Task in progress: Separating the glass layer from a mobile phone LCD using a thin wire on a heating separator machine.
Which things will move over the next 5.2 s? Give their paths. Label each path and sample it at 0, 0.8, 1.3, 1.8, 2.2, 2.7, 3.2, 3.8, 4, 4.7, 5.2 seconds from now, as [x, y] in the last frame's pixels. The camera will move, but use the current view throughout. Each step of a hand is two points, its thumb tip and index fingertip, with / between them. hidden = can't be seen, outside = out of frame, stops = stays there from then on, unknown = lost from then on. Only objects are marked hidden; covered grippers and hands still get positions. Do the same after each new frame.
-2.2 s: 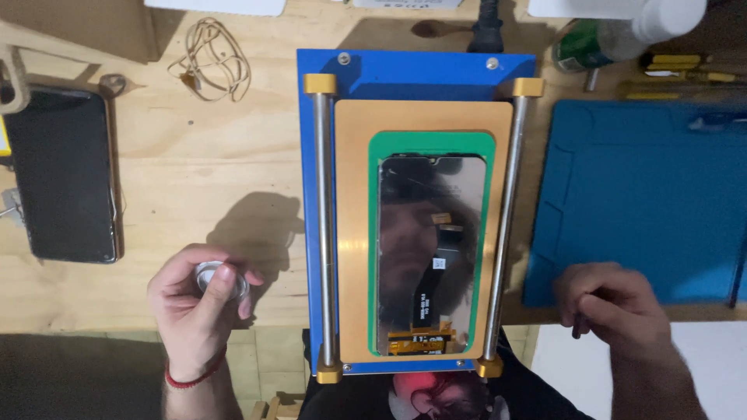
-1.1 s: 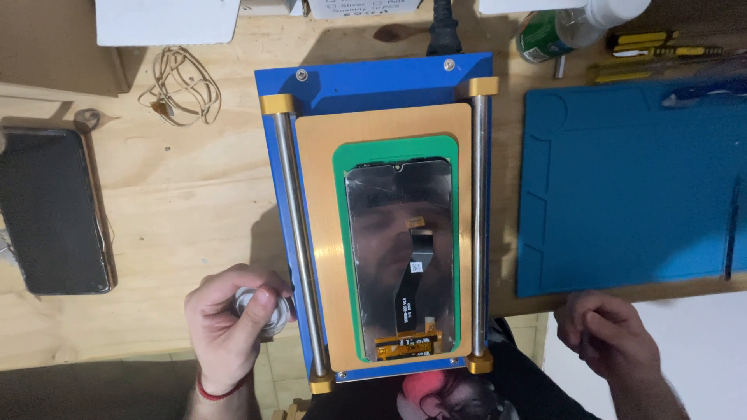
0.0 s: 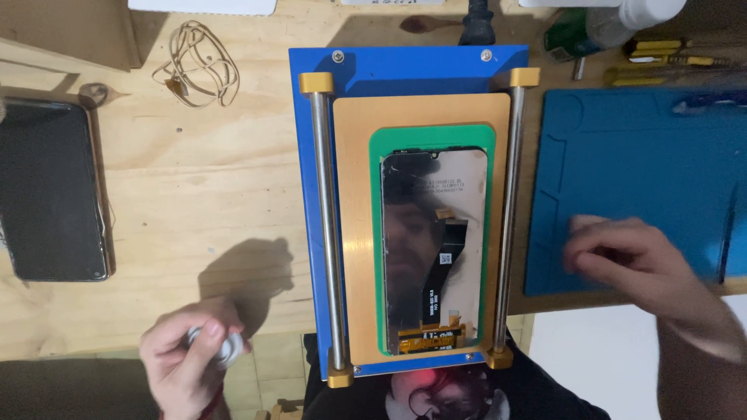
small silver spool of cutting wire: [218, 344] [173, 375] [184, 362] [219, 322] [244, 306] [282, 296] [286, 303] [253, 333] [244, 343] [206, 389] [190, 409]
short thin metal rod: hidden hidden hidden hidden hidden hidden hidden [592, 334] [589, 321] [549, 300] [537, 300]
left hand: [217, 328]/[231, 333] [165, 358]/[179, 367] [177, 347]/[197, 352] [218, 304]/[232, 308] [247, 286]/[254, 294] [294, 279]/[301, 289] [299, 285]/[309, 299] [259, 311]/[272, 322] [248, 322]/[265, 331] [212, 369]/[229, 373] [192, 389]/[211, 392]
right hand: [575, 260]/[566, 271] [533, 265]/[533, 279] [557, 276]/[559, 292] [585, 299]/[576, 317] [590, 314]/[594, 340] [597, 329]/[589, 353] [614, 326]/[598, 349] [599, 305]/[586, 317] [594, 293]/[578, 306] [545, 275]/[540, 289] [520, 272]/[518, 285]

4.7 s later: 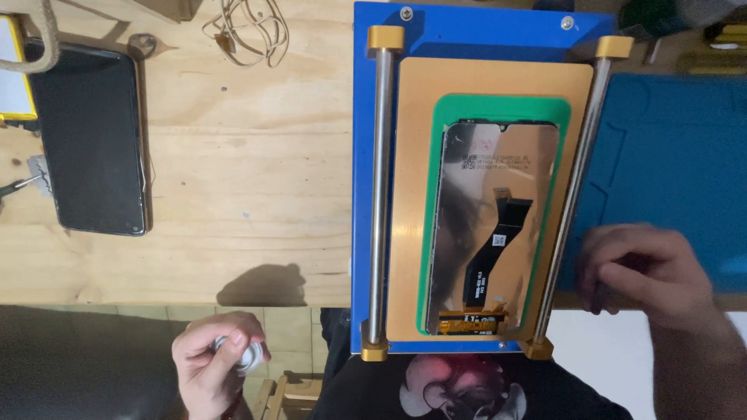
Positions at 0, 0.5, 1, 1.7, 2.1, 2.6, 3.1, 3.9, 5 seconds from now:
small silver spool of cutting wire: [238, 354] [220, 371] [213, 360] [250, 320] [275, 305] [304, 289] [336, 289] [308, 310] [246, 358]
short thin metal rod: [599, 297] [587, 296] [574, 294] [596, 334] hidden hidden hidden [625, 349] [609, 299]
left hand: [245, 334]/[260, 341] [223, 352]/[240, 357] [205, 346]/[221, 347] [244, 301]/[257, 308] [272, 285]/[285, 294] [302, 266]/[311, 277] [348, 275]/[352, 285] [317, 288]/[330, 301] [253, 339]/[266, 343]
right hand: [598, 270]/[588, 286] [573, 265]/[567, 279] [571, 275]/[564, 285] [598, 311]/[583, 326] [592, 330]/[577, 350] [582, 343]/[567, 359] [572, 342]/[560, 357] [630, 325]/[617, 328] [601, 277]/[598, 287]

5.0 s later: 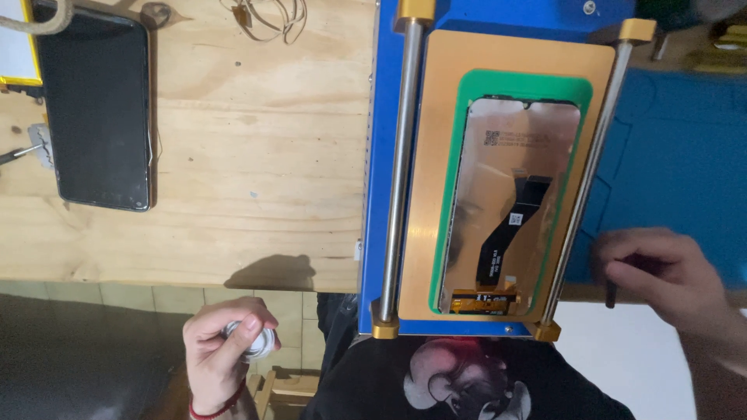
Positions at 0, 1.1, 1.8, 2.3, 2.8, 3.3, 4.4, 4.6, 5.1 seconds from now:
small silver spool of cutting wire: [251, 339] [219, 341] [222, 330] [238, 322] [257, 305] [288, 295] [309, 307] [301, 314] [283, 342]
short thin metal rod: [610, 291] [577, 295] [581, 315] [586, 332] hidden hidden [633, 355] [633, 344] [627, 328]
left hand: [259, 321]/[271, 326] [219, 324]/[235, 327] [218, 311]/[229, 321] [236, 304]/[246, 308] [257, 287]/[265, 293] [291, 277]/[299, 283] [322, 286]/[334, 300] [315, 296]/[328, 310] [295, 321]/[309, 335]
right hand: [604, 269]/[599, 279] [575, 280]/[564, 287] [578, 296]/[566, 309] [587, 313]/[568, 325] [596, 332]/[576, 350] [595, 346]/[577, 362] [629, 330]/[628, 355] [636, 320]/[626, 340] [626, 301]/[621, 318]

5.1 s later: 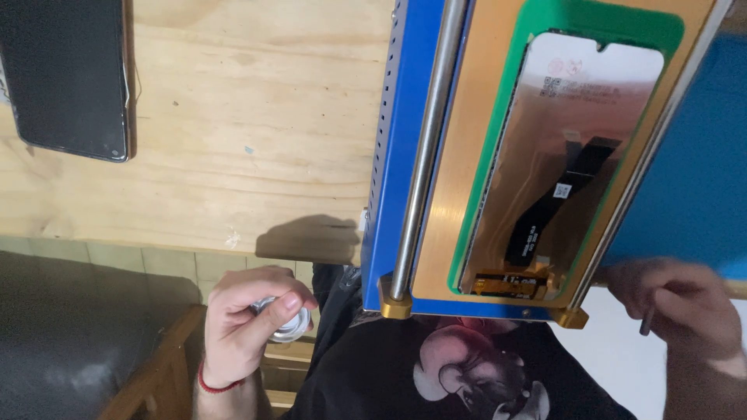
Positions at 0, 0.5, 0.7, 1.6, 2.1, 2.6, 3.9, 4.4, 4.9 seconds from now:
small silver spool of cutting wire: [285, 318] [257, 334] [241, 338] [201, 317] [205, 306] [230, 290] [235, 285] [237, 284] [241, 287]
short thin metal rod: [648, 318] [641, 307] [634, 308] [600, 320] hidden hidden hidden hidden hidden
left hand: [299, 297]/[313, 311] [269, 315]/[284, 329] [253, 319]/[269, 330] [199, 302]/[215, 306] [203, 287]/[215, 292] [230, 271]/[239, 275] [236, 266]/[244, 273] stops
right hand: [651, 291]/[641, 308] [637, 280]/[628, 300] [631, 283]/[621, 302] [587, 296]/[577, 306] [603, 311]/[593, 324] [634, 331]/[610, 345] [603, 366]/[590, 371] [624, 347]/[606, 353] [633, 363]/[616, 368]

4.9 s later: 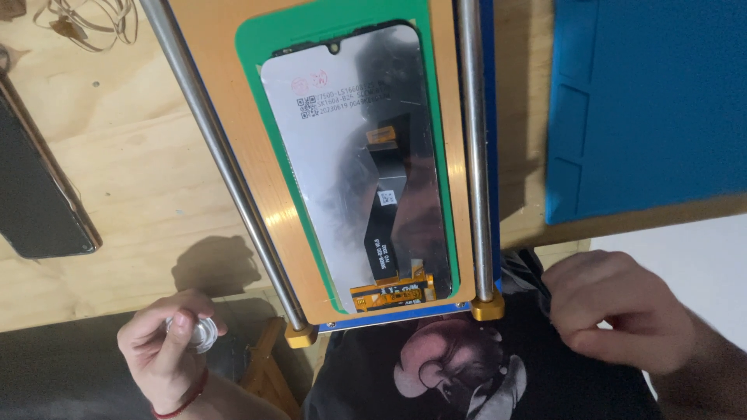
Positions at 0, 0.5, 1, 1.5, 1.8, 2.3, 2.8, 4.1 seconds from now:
small silver spool of cutting wire: [194, 331] [187, 324] [188, 323] [186, 328] [183, 327] [161, 355] hidden hidden
short thin metal rod: hidden [642, 297] [638, 238] [643, 199] [626, 235] [613, 229] [617, 212] [592, 232]
left hand: [185, 316]/[202, 317] [177, 308]/[194, 308] [179, 308]/[198, 308] [176, 315]/[195, 314] [173, 313]/[189, 313] [153, 335]/[178, 334] outside [355, 414]/[354, 414]
right hand: [569, 342]/[573, 343] [625, 274]/[621, 289] [609, 194]/[614, 227] [594, 156]/[608, 193] [589, 199]/[601, 230] [589, 197]/[596, 219] [595, 178]/[606, 199] [574, 196]/[580, 219]

